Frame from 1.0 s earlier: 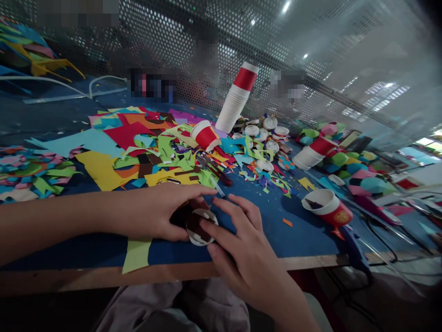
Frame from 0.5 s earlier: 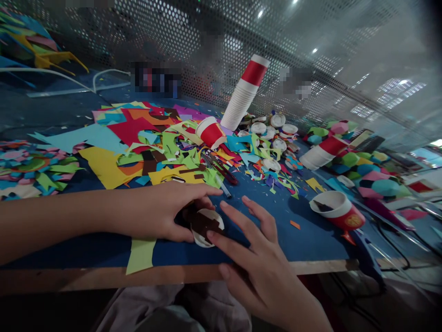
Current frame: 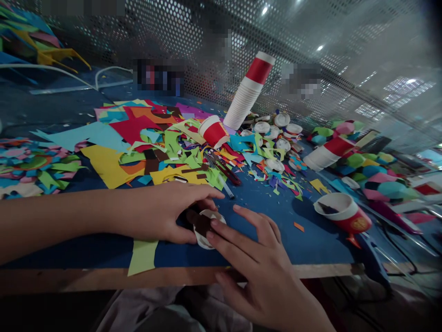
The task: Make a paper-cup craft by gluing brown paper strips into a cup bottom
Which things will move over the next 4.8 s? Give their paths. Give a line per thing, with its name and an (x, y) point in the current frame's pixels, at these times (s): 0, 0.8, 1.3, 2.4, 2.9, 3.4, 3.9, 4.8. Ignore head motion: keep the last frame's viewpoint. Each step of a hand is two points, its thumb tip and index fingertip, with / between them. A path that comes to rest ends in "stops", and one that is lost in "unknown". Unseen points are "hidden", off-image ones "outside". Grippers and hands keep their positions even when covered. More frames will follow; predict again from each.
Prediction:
brown paper strip: (202, 223) (200, 222) (201, 223) (203, 226) (203, 225) (208, 227) stops
right hand: (221, 266)/(206, 236) (220, 266)/(204, 237) (222, 264)/(205, 237) (225, 265)/(209, 239) (230, 261)/(209, 239) (228, 262)/(210, 239) (223, 265)/(209, 238) (224, 264)/(215, 234)

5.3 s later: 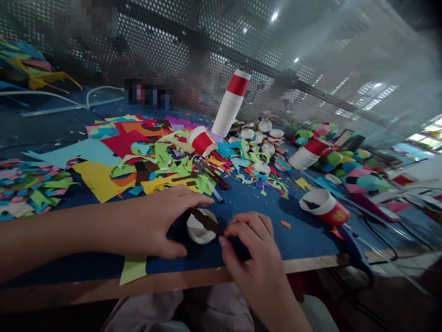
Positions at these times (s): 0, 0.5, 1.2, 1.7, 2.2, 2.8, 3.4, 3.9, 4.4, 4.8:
brown paper strip: (207, 221) (205, 191) (186, 177) (187, 173) (179, 163) (177, 158) (175, 164) (176, 174) stops
small dark-handled scissors: (215, 176) (215, 176) (217, 170) (215, 169) (224, 157) (218, 183) stops
left hand: (186, 248)/(213, 202) (196, 201)/(191, 194) (191, 180)/(181, 179) (188, 179)/(180, 173) (184, 164)/(175, 162) (182, 165)/(169, 159) (177, 167)/(163, 150) (178, 173)/(186, 165) (180, 171)/(178, 168) (180, 173)/(178, 172)
right hand: (228, 236)/(225, 241) (233, 187)/(236, 186) (222, 173)/(222, 170) (211, 171)/(218, 177) (229, 157)/(221, 171) (212, 187)/(212, 186) (212, 190)/(217, 183) stops

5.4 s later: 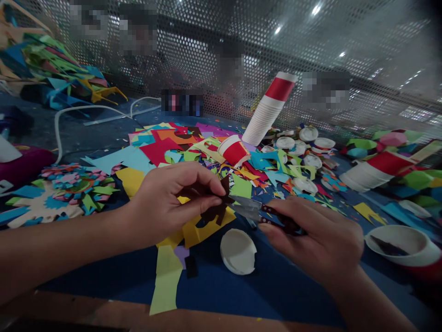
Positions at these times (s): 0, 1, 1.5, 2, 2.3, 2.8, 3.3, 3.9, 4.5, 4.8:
brown paper strip: (217, 201) (217, 201) (218, 201) (217, 199) (216, 200) (216, 202) (220, 200) (219, 197) (220, 193) (222, 193)
small dark-handled scissors: (264, 215) (260, 212) (260, 213) (261, 214) (261, 213) (261, 213) (254, 215) (259, 212) (254, 214) (251, 212)
left hand: (214, 196)/(219, 196) (214, 197)/(223, 198) (213, 195)/(221, 197) (219, 199)/(209, 172) (221, 200)/(212, 170) (219, 198)/(214, 167) (219, 204)/(219, 170) (218, 202)/(217, 170) (214, 201)/(220, 173) (217, 200)/(222, 173)
right hand: (258, 215)/(265, 211) (258, 214)/(260, 213) (257, 214)/(259, 214) (257, 212)/(259, 215) (258, 212)/(259, 216) (258, 214)/(263, 213) (249, 220)/(254, 215) (255, 217)/(258, 211) (254, 215)/(255, 213) (253, 212)/(252, 214)

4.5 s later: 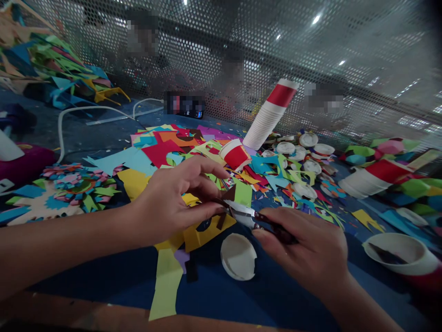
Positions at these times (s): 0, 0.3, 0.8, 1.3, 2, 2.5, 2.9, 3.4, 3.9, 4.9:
brown paper strip: (223, 198) (224, 197) (224, 195) (224, 195) (226, 197) (227, 196) (228, 200) (234, 217) (239, 222) (237, 212)
small dark-handled scissors: (256, 219) (254, 218) (252, 213) (248, 212) (245, 212) (294, 183) (259, 194) (253, 195) (244, 196) (244, 196)
left hand: (216, 206)/(224, 178) (219, 205)/(225, 178) (224, 203)/(223, 177) (220, 204)/(227, 177) (219, 205)/(229, 175) (224, 201)/(226, 157) (224, 200)/(235, 172) (229, 211)/(237, 203) (230, 216)/(233, 222) (228, 206)/(230, 207)
right hand: (256, 221)/(256, 218) (255, 217)/(253, 219) (253, 212)/(252, 219) (249, 211)/(249, 220) (245, 211)/(245, 218) (288, 198)/(279, 191) (255, 197)/(262, 187) (247, 221)/(238, 227) (247, 222)/(247, 231) (252, 212)/(252, 216)

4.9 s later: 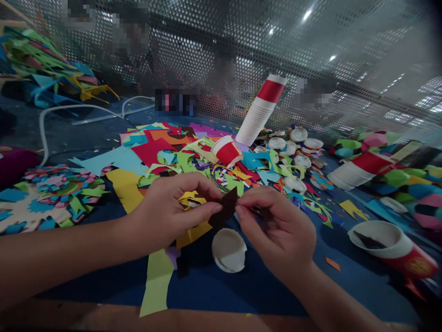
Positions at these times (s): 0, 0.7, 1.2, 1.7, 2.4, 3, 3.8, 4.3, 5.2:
brown paper strip: (225, 207) (228, 211) (219, 203) (224, 212) (218, 222) (221, 222) (218, 229) (219, 232) (223, 222)
left hand: (217, 202)/(218, 202) (210, 210)/(217, 217) (207, 200)/(210, 199) (221, 205)/(227, 205) (215, 202)/(212, 201) (213, 189)/(212, 199) (218, 202)/(218, 205) (215, 207)/(215, 203) (220, 205)/(221, 209)
right hand: (240, 206)/(239, 210) (238, 224)/(232, 228) (263, 192)/(256, 193) (226, 216)/(221, 225) (221, 219)/(217, 230) (225, 219)/(222, 230) (219, 219)/(217, 238) (221, 218)/(220, 241) (228, 217)/(226, 240)

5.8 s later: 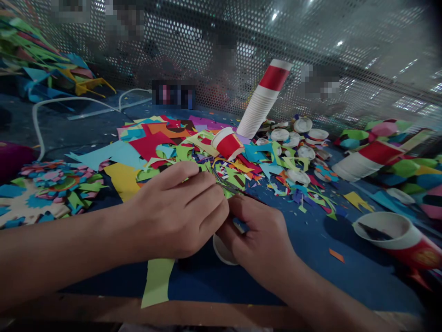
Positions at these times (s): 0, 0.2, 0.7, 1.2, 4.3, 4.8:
brown paper strip: (227, 214) (220, 224) (221, 217) (230, 203) (201, 178) (200, 177)
red paper cup with gold print: (398, 241) (398, 241) (398, 241) (398, 241) hidden outside
left hand: (220, 204)/(213, 203) (219, 198)/(212, 198) (212, 192)/(209, 199) (203, 198)/(197, 211) (204, 174)/(203, 167) (202, 172)/(204, 165)
right hand: (222, 215)/(222, 229) (224, 213)/(222, 234) (229, 208)/(225, 233) (235, 199)/(235, 223) unknown

